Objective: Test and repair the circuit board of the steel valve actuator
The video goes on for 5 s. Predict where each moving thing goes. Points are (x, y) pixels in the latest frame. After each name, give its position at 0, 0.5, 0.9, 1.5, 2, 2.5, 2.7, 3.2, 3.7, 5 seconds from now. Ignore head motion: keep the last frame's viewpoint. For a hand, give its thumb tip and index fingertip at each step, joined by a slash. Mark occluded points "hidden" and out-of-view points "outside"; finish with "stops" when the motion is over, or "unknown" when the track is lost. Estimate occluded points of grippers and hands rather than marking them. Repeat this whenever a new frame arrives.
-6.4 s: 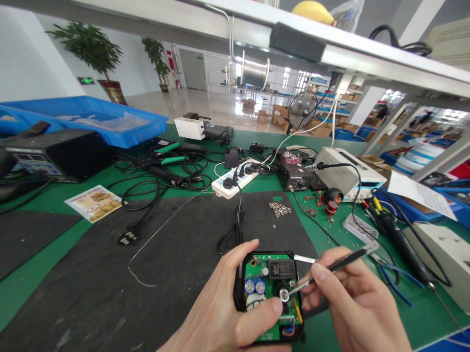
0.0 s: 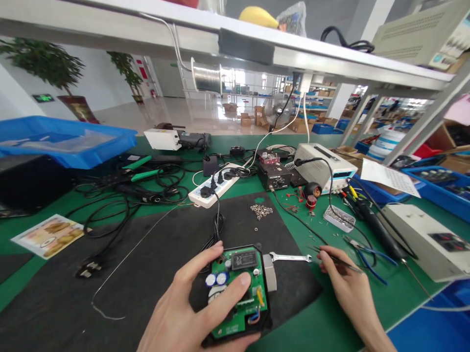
steel valve actuator with green circuit board: (239, 292) (236, 286) (236, 283) (235, 287) (236, 287) (237, 287) (238, 289) (238, 300) (239, 304) (238, 300)
left hand: (237, 313)/(244, 277) (232, 303)/(237, 269) (235, 299)/(242, 267) (232, 302)/(238, 268) (238, 303)/(241, 270) (241, 307)/(241, 270) (241, 312)/(241, 275) (242, 334)/(226, 307) (244, 339)/(227, 314) (243, 332)/(241, 294)
right hand: (323, 256)/(322, 249) (332, 248)/(329, 249) (332, 248)/(328, 250) (331, 249)/(328, 249) (331, 249)/(326, 250) (330, 250)/(326, 252) stops

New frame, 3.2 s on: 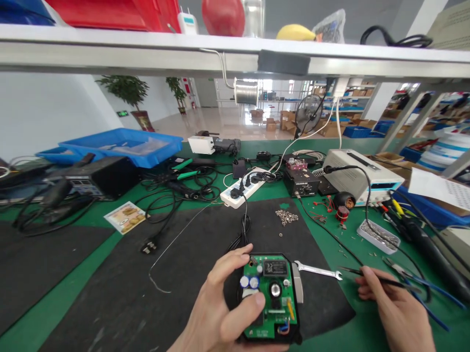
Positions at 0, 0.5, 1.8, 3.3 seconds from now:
left hand: (271, 332)/(261, 301) (272, 337)/(261, 307) (272, 331)/(274, 292) (272, 323)/(275, 288)

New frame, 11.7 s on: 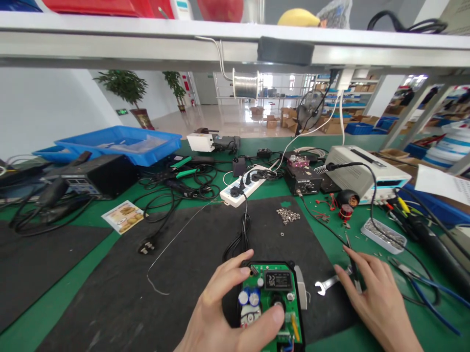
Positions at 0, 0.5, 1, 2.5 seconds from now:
steel valve actuator with green circuit board: (270, 307) (270, 301) (268, 312) (227, 237)
metal tweezers: (354, 268) hidden hidden (343, 258)
left hand: (258, 310)/(274, 313) outside/(277, 297) outside/(270, 298) (224, 246)/(219, 206)

